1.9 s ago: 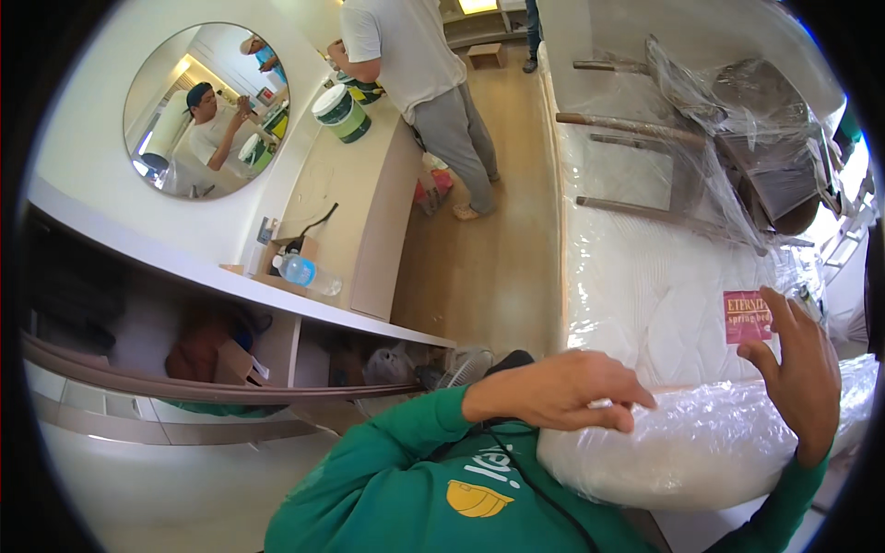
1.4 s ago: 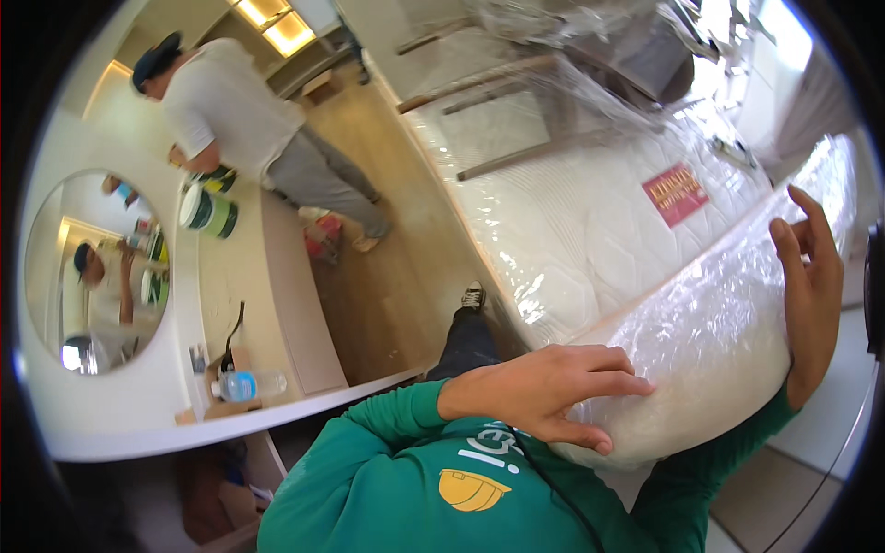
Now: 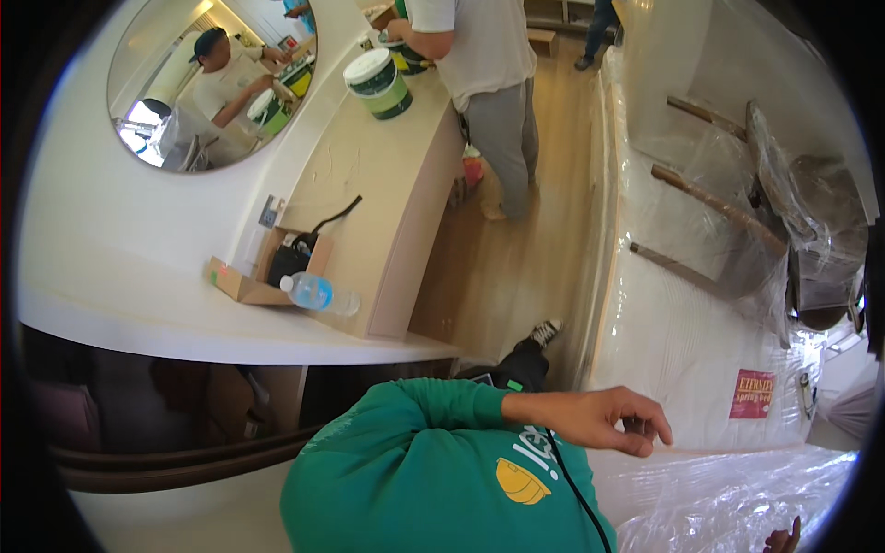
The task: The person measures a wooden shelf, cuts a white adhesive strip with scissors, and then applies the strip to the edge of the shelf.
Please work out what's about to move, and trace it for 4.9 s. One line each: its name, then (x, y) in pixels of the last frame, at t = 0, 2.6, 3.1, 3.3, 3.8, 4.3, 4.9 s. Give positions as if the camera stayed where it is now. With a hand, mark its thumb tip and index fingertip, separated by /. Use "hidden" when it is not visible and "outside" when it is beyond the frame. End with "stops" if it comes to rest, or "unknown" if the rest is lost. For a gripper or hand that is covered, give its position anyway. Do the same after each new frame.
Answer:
pink plastic tool bag: (467, 173) (469, 193) (483, 242) stops
left hand: (648, 453)/(666, 443) (468, 227)/(463, 221) (458, 256)/(459, 257) (476, 258)/(474, 258) (488, 271)/(485, 274) (476, 269)/(471, 274) (473, 249)/(468, 252)

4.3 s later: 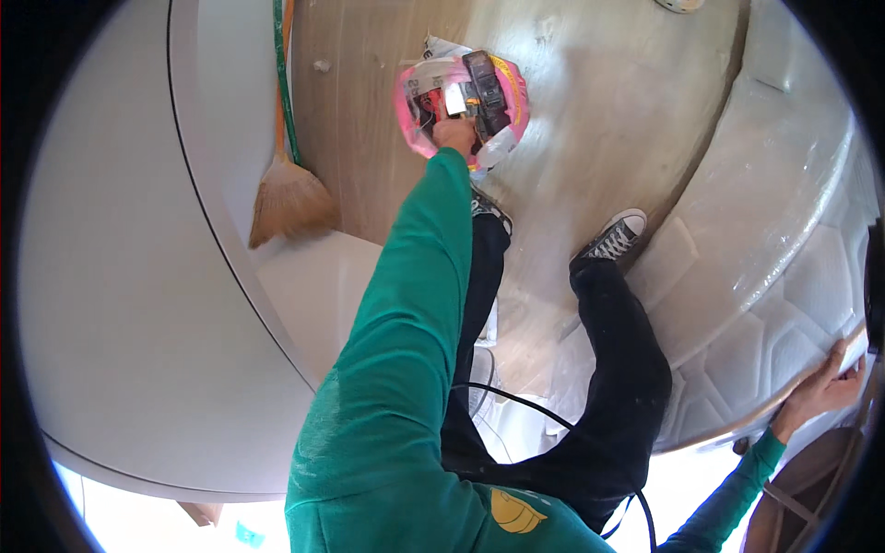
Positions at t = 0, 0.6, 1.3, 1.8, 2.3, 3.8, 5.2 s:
yellow pencil: hidden hidden (372, 511) outside (333, 527) (375, 541) outside
left hand: (491, 119)/(484, 125) (477, 114)/(467, 117) (368, 512)/(371, 500) outside (500, 492)/(500, 489) outside outside
right hand: (842, 366)/(857, 373) (833, 351)/(854, 370) (702, 321)/(721, 245) (349, 548)/(358, 542) (343, 532)/(345, 528) (391, 545)/(390, 535) outside

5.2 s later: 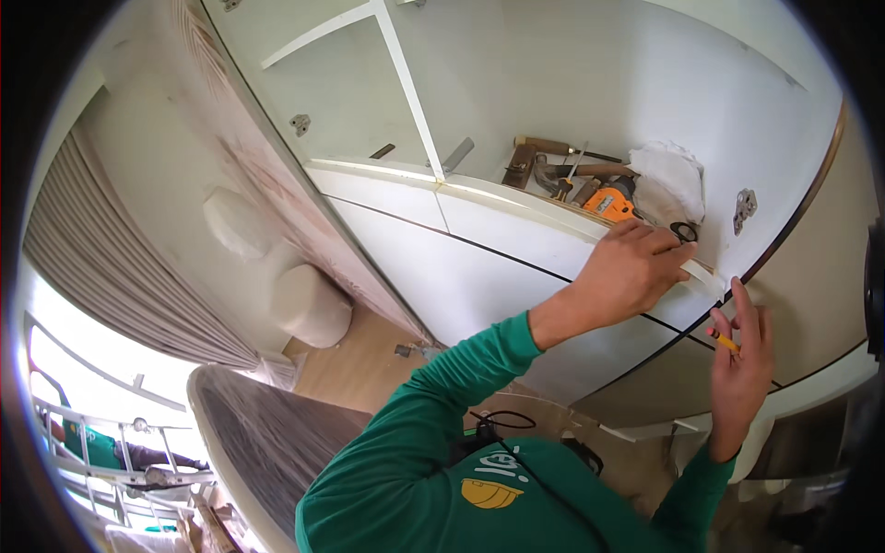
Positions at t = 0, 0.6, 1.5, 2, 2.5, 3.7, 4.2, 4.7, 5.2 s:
yellow pencil: (727, 343) (701, 329) (729, 359) (735, 370) (713, 366) (715, 355) (706, 355) (684, 353) (695, 354)
white edge banding strip: (581, 221) (579, 221) (581, 216) (576, 222) (577, 225) (579, 231) (591, 228) (595, 231) (601, 236)
left hand: (680, 281)/(692, 250) (681, 290)/(692, 259) (441, 194)/(452, 177) (433, 196)/(449, 176) (430, 189)/(440, 180) (565, 246)/(575, 214) (563, 239)/(580, 212) (565, 237)/(589, 217) (582, 244)/(597, 220)
right hand: (720, 317)/(736, 280) (715, 312)/(720, 285) (742, 325)/(744, 298) (749, 338)/(749, 309) (744, 339)/(740, 304) (746, 330)/(739, 292) (732, 324)/(734, 294) (716, 335)/(718, 299) (725, 331)/(724, 297)

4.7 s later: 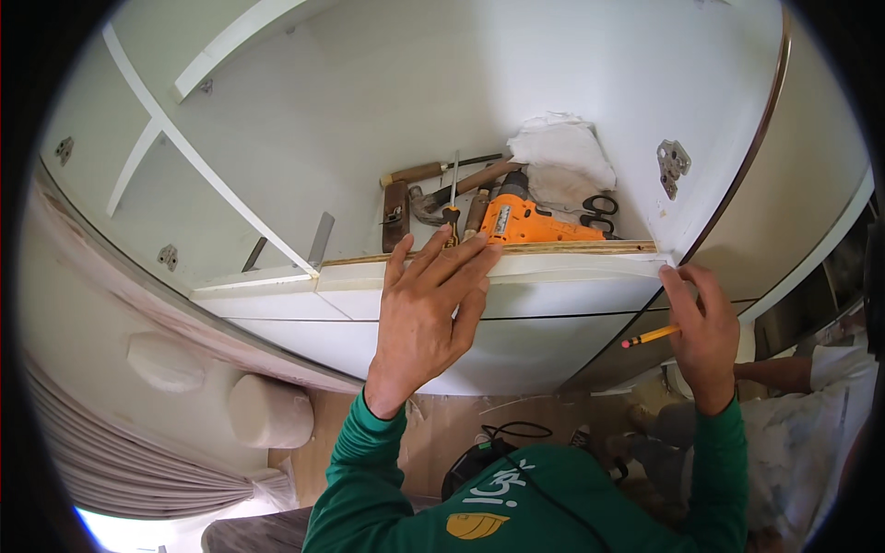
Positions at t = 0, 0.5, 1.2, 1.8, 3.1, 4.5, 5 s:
yellow pencil: (654, 335) (665, 332) (647, 318) (656, 319) (725, 293) (724, 289) (767, 289)
white edge banding strip: (509, 267) (522, 268) (452, 267) (476, 272) (496, 270) (502, 271) (418, 428)
left hand: (477, 283)/(495, 248) (499, 280)/(505, 246) (566, 285)/(569, 245) (625, 281)/(629, 249) (623, 281)/(639, 244) (625, 281)/(636, 249) (582, 470)/(630, 432)
right hand: (679, 298)/(670, 267) (687, 291)/(676, 263) (684, 304)/(663, 256) (681, 296)/(670, 260) (688, 277)/(697, 267) (679, 286)/(691, 282) (721, 303)/(727, 292)

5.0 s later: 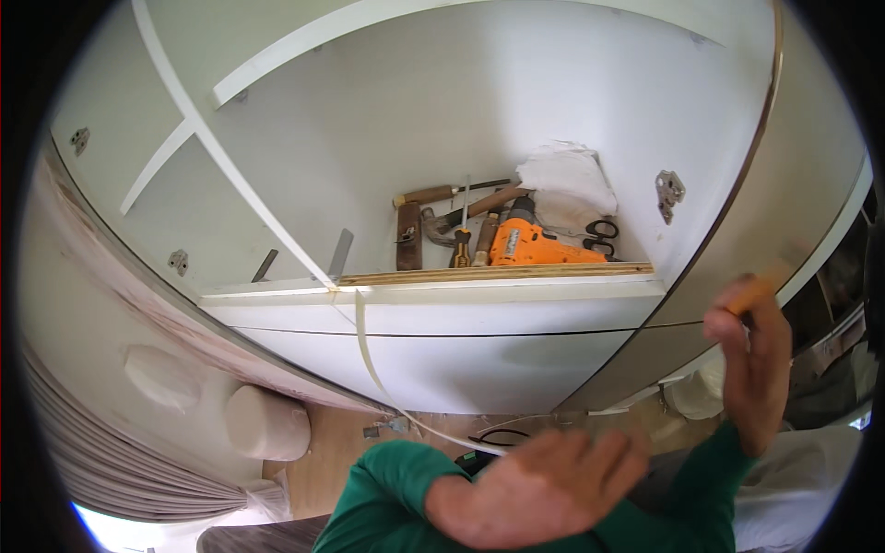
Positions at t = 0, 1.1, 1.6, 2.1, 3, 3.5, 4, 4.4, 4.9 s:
yellow pencil: (751, 293) (493, 207) stops
white edge banding strip: (436, 433) (455, 409) (435, 428) (397, 410) (407, 403) (520, 403) (529, 398) (537, 366) (505, 408)
black-handled scissors: (599, 238) (574, 234) (595, 160) (612, 421) hidden hidden hidden (724, 377) (605, 403)
left hand: (591, 469)/(634, 430) (440, 433)/(446, 409) (409, 429)/(429, 423) (374, 405)/(394, 400) (383, 401)/(411, 396) (491, 405)/(516, 394) (506, 399)/(528, 398) (525, 388)/(537, 366) (500, 423)/(506, 416)
right hand: (712, 310)/(717, 300) (590, 222)/(590, 223) (610, 179)/(608, 159) (556, 397)/(568, 372) (772, 371)/(833, 350) (812, 404)/(840, 365) (758, 353)/(768, 341) (676, 406)/(662, 372) (609, 441)/(583, 413)

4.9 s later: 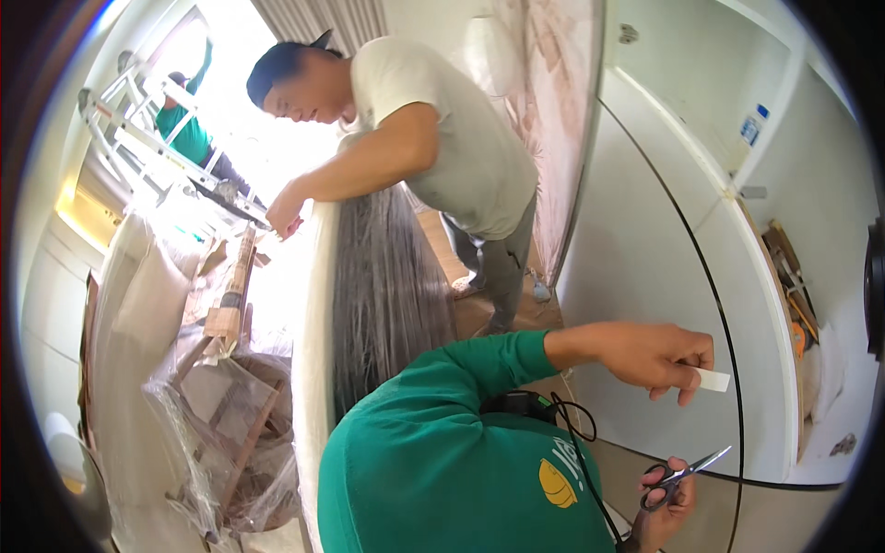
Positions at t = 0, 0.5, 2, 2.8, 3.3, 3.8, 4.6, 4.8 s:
white edge banding strip: (708, 379) (661, 368) (648, 363) (678, 406) (674, 421) (687, 430) stops
black-handled scissors: (680, 476) (681, 444) (644, 429) (659, 434) (656, 445) (665, 453) stops
left hand: (697, 379)/(695, 383) (648, 379)/(669, 367) (646, 372)/(654, 358) (674, 409)/(657, 415) (671, 423)/(655, 430) (684, 434)/(666, 437) (692, 437)/(674, 442) (689, 442)/(671, 445)
right hand: (655, 490)/(671, 459) (656, 449)/(678, 426) (628, 436)/(639, 414) (639, 449)/(652, 423) (638, 462)/(650, 432) (644, 465)/(662, 440) (642, 467)/(660, 449) (640, 467)/(660, 448)

